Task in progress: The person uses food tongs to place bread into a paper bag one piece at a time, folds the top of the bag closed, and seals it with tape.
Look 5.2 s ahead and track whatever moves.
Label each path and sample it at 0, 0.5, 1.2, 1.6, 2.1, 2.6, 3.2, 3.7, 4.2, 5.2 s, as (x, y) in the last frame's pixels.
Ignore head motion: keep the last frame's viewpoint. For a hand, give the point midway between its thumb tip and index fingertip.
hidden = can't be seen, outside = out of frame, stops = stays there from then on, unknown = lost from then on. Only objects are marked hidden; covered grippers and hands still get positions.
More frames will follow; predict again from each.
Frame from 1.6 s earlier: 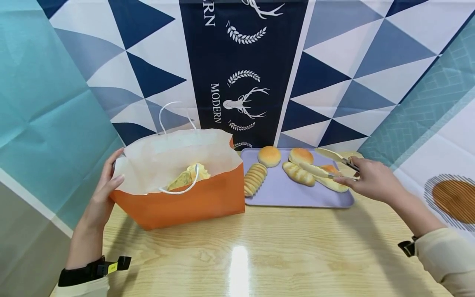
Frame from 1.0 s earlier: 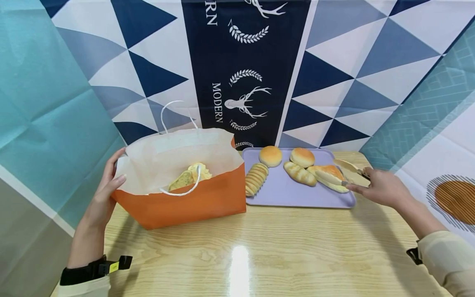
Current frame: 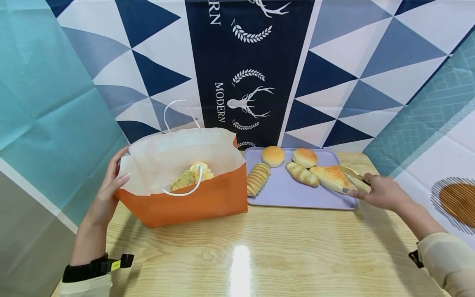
food tongs with cream tips: (353, 181) (352, 182) (354, 177) (355, 167) (333, 151) (305, 139) (267, 134) (247, 137) (235, 147) (280, 136)
triangular bread: (332, 177) (333, 178) (333, 173) (332, 159) (310, 143) (274, 133) (232, 129) (209, 134) (201, 147) (219, 175)
right hand: (366, 191) (365, 192) (368, 186) (369, 175) (349, 160) (321, 152) (279, 142) (256, 143) (247, 150) (295, 147)

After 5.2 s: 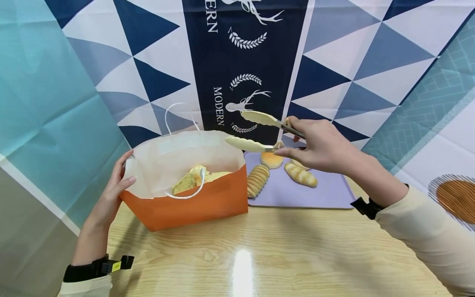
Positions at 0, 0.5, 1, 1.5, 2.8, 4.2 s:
food tongs with cream tips: (275, 136) (306, 139) (316, 161) (322, 176) (322, 184) (313, 161)
striped oval bread roll: (301, 175) (301, 175) (301, 175) (301, 175) (300, 174) (284, 148)
right hand: (290, 146) (324, 152) (333, 169) (338, 185) (336, 192) (328, 170)

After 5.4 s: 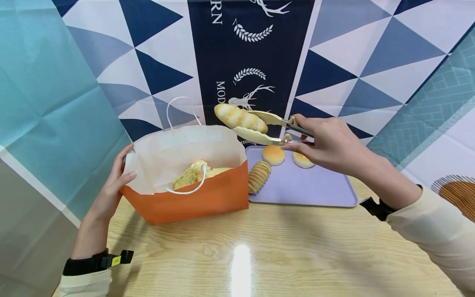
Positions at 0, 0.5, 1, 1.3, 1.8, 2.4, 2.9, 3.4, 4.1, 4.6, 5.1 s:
food tongs with cream tips: (282, 132) (261, 132) (251, 135) (248, 136) (255, 133) (291, 133) (317, 143) (323, 157) (326, 162) (323, 160) (319, 162)
striped oval bread roll: (240, 119) (222, 122) (216, 128) (212, 131) (212, 168) stops
right hand: (297, 142) (277, 141) (268, 143) (264, 144) (270, 140) (304, 142) (330, 155) (339, 167) (340, 171) (335, 170) (330, 169)

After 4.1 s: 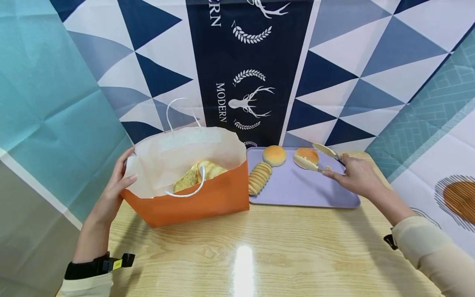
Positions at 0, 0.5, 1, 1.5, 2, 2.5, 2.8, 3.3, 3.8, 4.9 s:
food tongs with cream tips: (327, 163) (324, 161) (321, 163) (316, 164) (314, 164) (314, 165) (314, 164) (319, 163) (319, 152) (274, 132)
round golden bun: (307, 157) (307, 157) (307, 157) (307, 157) (306, 158) (306, 157) (306, 157) (310, 156) (310, 144) (255, 120)
right hand: (341, 172) (336, 170) (332, 169) (329, 168) (326, 176) (325, 174) (326, 175) (331, 174) (333, 165) (289, 144)

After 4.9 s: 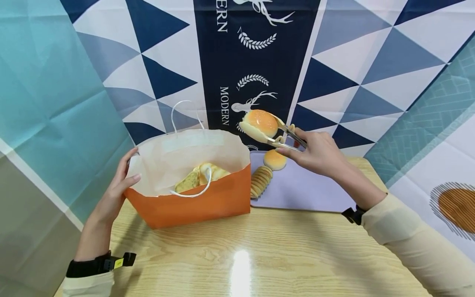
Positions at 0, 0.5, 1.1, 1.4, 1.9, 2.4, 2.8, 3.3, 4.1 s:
food tongs with cream tips: (278, 135) (239, 134) (206, 140) (194, 141) (183, 143) (183, 138) (207, 130) (245, 121) (286, 120)
round golden bun: (260, 124) (219, 123) (186, 137) (176, 139) (165, 142) (175, 174) stops
right hand: (292, 148) (254, 137) (221, 145) (210, 149) (200, 152) (202, 148) (221, 138) (259, 132) (300, 128)

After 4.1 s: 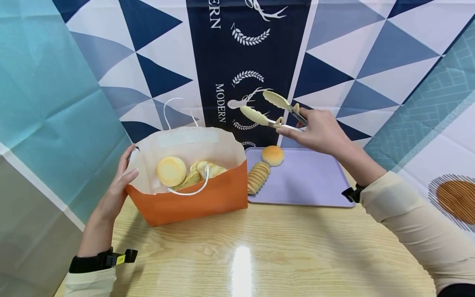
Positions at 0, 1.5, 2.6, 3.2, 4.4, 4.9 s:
food tongs with cream tips: (281, 116) (285, 157) (282, 162) (282, 161) (282, 149) (277, 131)
round golden bun: (272, 156) (272, 156) (269, 155) (269, 154) (263, 143) (254, 122)
right hand: (294, 124) (297, 166) (294, 164) (295, 163) (295, 159) (291, 141)

